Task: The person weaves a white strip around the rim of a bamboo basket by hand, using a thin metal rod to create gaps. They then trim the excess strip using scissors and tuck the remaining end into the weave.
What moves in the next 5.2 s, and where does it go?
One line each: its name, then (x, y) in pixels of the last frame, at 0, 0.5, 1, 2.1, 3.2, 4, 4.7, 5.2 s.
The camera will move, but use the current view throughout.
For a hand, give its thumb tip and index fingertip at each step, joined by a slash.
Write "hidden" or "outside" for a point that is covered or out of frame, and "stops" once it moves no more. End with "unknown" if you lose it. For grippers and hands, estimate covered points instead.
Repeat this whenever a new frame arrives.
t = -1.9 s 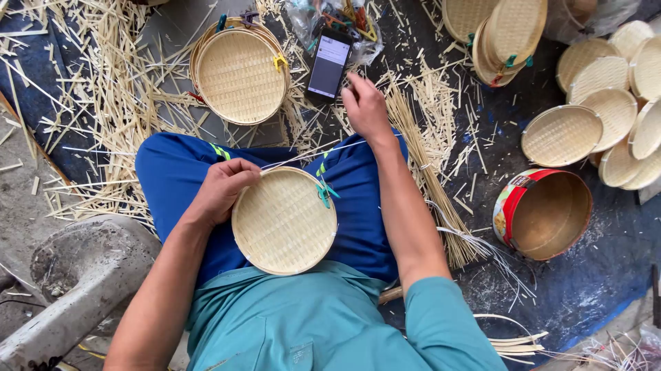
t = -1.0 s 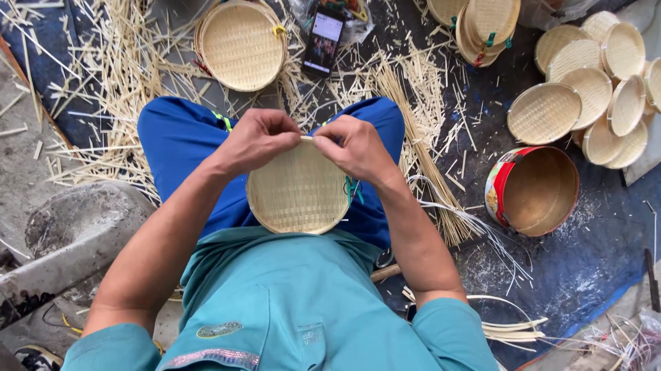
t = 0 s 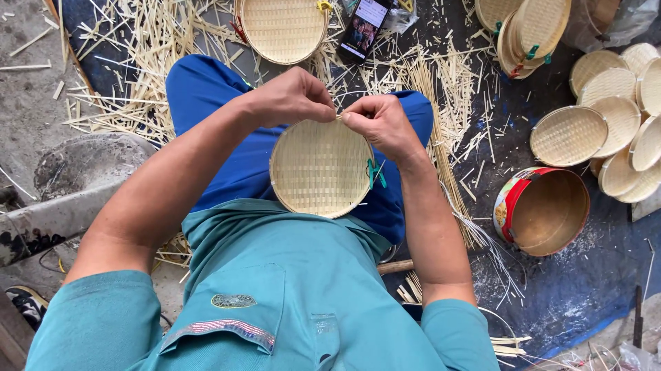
round woven bamboo basket: (321, 167) (321, 165) (323, 165) (321, 116) (323, 145) (327, 174) (336, 173) (339, 178)
thin white binding strip: (339, 116) (337, 113) (341, 116) (417, 139) (372, 74) (363, 66) (383, 102) (381, 93)
teal plastic clip: (376, 173) (374, 170) (377, 173) (366, 83) (369, 114) (383, 165) (391, 176) (393, 182)
left hand: (331, 117)/(331, 116) (330, 116)/(327, 116) (334, 118)/(332, 119) (293, 70)/(294, 71) (299, 95)/(296, 95) (324, 123)/(324, 123) (345, 124)/(343, 126) (350, 129)/(349, 131)
right hand: (344, 117)/(342, 121) (340, 116)/(340, 121) (343, 111)/(326, 95) (471, 172)/(470, 175) (420, 98)/(410, 104) (405, 108)/(397, 114) (402, 141)/(404, 143) (439, 97)/(437, 101)

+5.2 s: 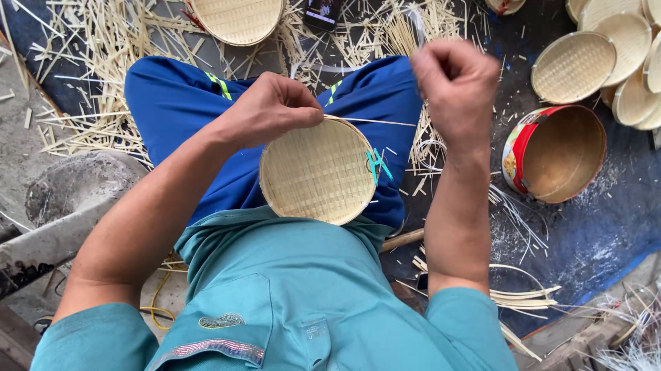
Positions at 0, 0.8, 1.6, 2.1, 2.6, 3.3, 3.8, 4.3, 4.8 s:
thin white binding strip: (346, 68) (310, 34) (328, 74) (305, 88) (309, 71) (315, 41) (355, 219) (296, 155) (283, 144)
teal plastic clip: (378, 165) (378, 170) (378, 171) (374, 161) (370, 151) (380, 173) (383, 177) stops
left hand: (319, 116)/(320, 117) (319, 119)/(320, 122) (322, 121)/(315, 120) (306, 116)/(306, 108) (302, 110)/(275, 61) (315, 126)/(316, 114) (319, 129)/(324, 118) stops
right hand: (413, 60)/(411, 64) (346, 58)/(350, 68) (321, 89)/(327, 97) (310, 138)/(321, 128) unknown

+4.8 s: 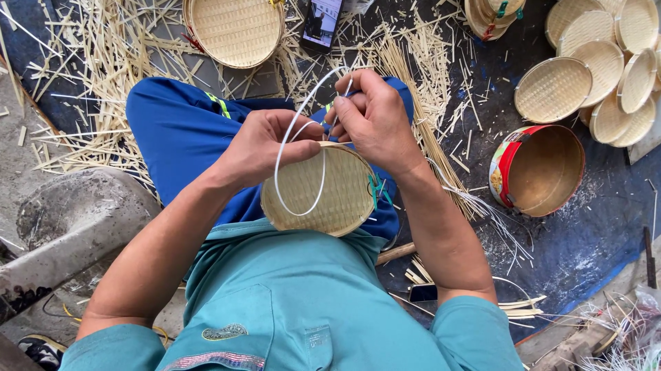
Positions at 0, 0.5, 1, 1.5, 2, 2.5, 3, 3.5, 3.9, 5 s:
round woven bamboo basket: (318, 191) (318, 190) (318, 190) (296, 166) (305, 174) (274, 151) (286, 193) (297, 194) (289, 193) (279, 189)
thin white binding strip: (280, 160) (273, 162) (294, 175) (244, 166) (265, 171) (254, 142) (288, 115) (309, 110) (288, 174) (286, 156)
teal plastic clip: (379, 190) (378, 189) (378, 191) (349, 139) (358, 149) (325, 117) (354, 202) (361, 205) (355, 201) hidden
left hand: (315, 148)/(321, 132) (315, 148)/(323, 133) (316, 148)/(322, 138) (268, 123)/(271, 116) (280, 133)/(284, 126) (241, 102)/(244, 96) (298, 147)/(284, 125) (304, 150)/(284, 63) (297, 148)/(301, 106) (285, 137)/(288, 132)
right hand: (340, 97)/(338, 91) (340, 97)/(340, 92) (332, 108)/(330, 111) (301, 170)/(308, 160) (288, 158)/(302, 158) (303, 227)/(298, 216) (293, 81)/(293, 66) (299, 95)/(314, 76) (356, 105)/(349, 98) (303, 160)/(300, 152)

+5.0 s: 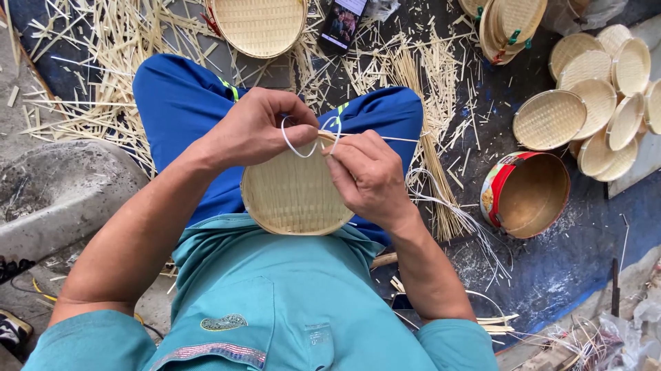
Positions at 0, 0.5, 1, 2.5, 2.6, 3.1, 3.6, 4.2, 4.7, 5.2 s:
round woven bamboo basket: (299, 183) (304, 184) (299, 182) (301, 183) (300, 184) (303, 184) (306, 187) (320, 194) stops
thin white binding strip: (310, 151) (318, 150) (312, 146) (332, 107) (332, 106) (306, 175) (293, 187) (332, 128) (443, 127) (340, 123)
teal plastic clip: hidden (368, 198) (364, 195) hidden hidden hidden hidden (372, 229) (375, 211) (373, 220)
left hand: (311, 133)/(313, 128) (318, 134)/(319, 129) (312, 132)/(314, 122) (306, 140)/(323, 128) (305, 140)/(322, 128) (310, 138)/(320, 126) (318, 144)/(325, 130) (340, 165)/(333, 98) (331, 158)/(337, 146) (332, 167)/(347, 156)
right hand: (328, 158)/(328, 150) (343, 135)/(349, 132) (327, 132)/(331, 133) (320, 153)/(323, 143) (314, 163)/(316, 156) (306, 197)/(302, 204) (341, 144)/(338, 132) (346, 144)/(342, 147) (550, 121)/(540, 131) (355, 161)/(346, 154)

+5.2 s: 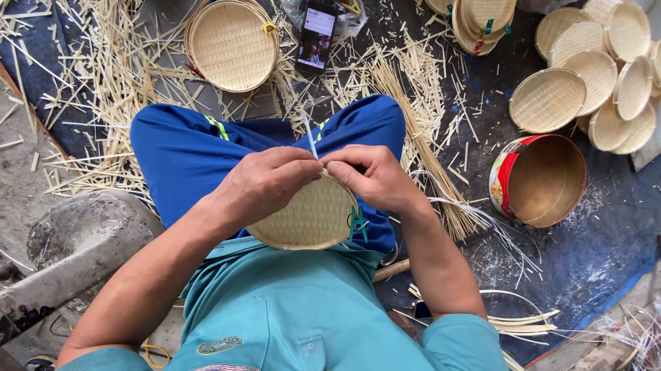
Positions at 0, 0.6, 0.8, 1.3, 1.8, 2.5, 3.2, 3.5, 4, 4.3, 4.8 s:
round woven bamboo basket: (302, 206) (300, 206) (290, 191) (276, 189) (289, 189) (276, 186) (282, 188) stops
thin white binding strip: (310, 136) (301, 144) (314, 135) hidden hidden (270, 117) (252, 116) hidden hidden hidden hidden
teal plastic clip: (358, 224) (355, 225) (344, 181) (297, 150) (296, 149) (359, 30) hidden hidden hidden hidden hidden
left hand: (309, 179)/(319, 166) (300, 182)/(316, 169) (278, 152)/(287, 137) (280, 142)/(283, 140) (288, 148)/(297, 145) (258, 139)/(260, 141) (268, 145)/(269, 143) (273, 141)/(276, 138) (284, 127)/(282, 139) (288, 133)/(277, 144) (286, 139)/(282, 143)
right hand: (333, 169)/(324, 164) (334, 167)/(336, 171) (360, 128)/(349, 120) (298, 170)/(302, 137) (304, 162)/(305, 139) (351, 34)/(365, 24) (313, 143)/(306, 130) (317, 148)/(303, 136) (312, 143)/(300, 136) (310, 141)/(302, 137) (311, 143)/(302, 141)

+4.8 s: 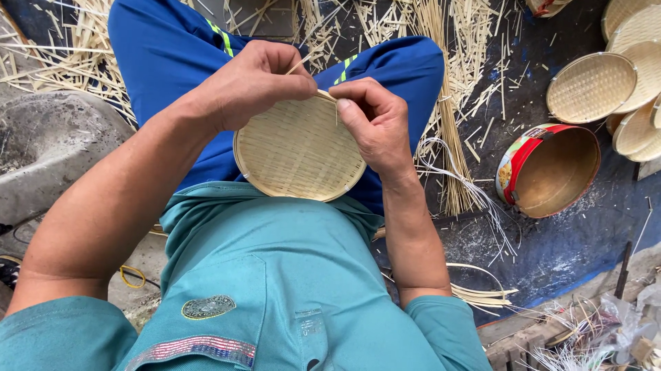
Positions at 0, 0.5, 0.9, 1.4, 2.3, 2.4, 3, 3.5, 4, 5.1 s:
round woven bamboo basket: (299, 144) (299, 146) (291, 122) (305, 143) (311, 144) (312, 144) (313, 146) (315, 146) (317, 146) (329, 148)
thin white binding strip: hidden hidden (258, 39) (298, 61) (295, 57) (291, 58) (299, 59) (300, 63) (298, 66) (308, 64)
left hand: (314, 91)/(307, 93) (308, 98)/(302, 95) (271, 69)/(265, 65) (288, 83)/(301, 90) (299, 84)/(308, 97) (300, 87)/(307, 99) (304, 104)/(312, 94) (302, 103)/(296, 102) (301, 99)/(298, 99) (313, 105)/(323, 94)
right hand: (341, 102)/(331, 96) (339, 104)/(331, 99) (346, 118)/(341, 108) (333, 104)/(315, 101) (338, 103)/(321, 100) (338, 103)/(322, 100) (340, 109)/(321, 100) (342, 107)/(325, 102) (342, 108)/(327, 102) (337, 110)/(324, 110)

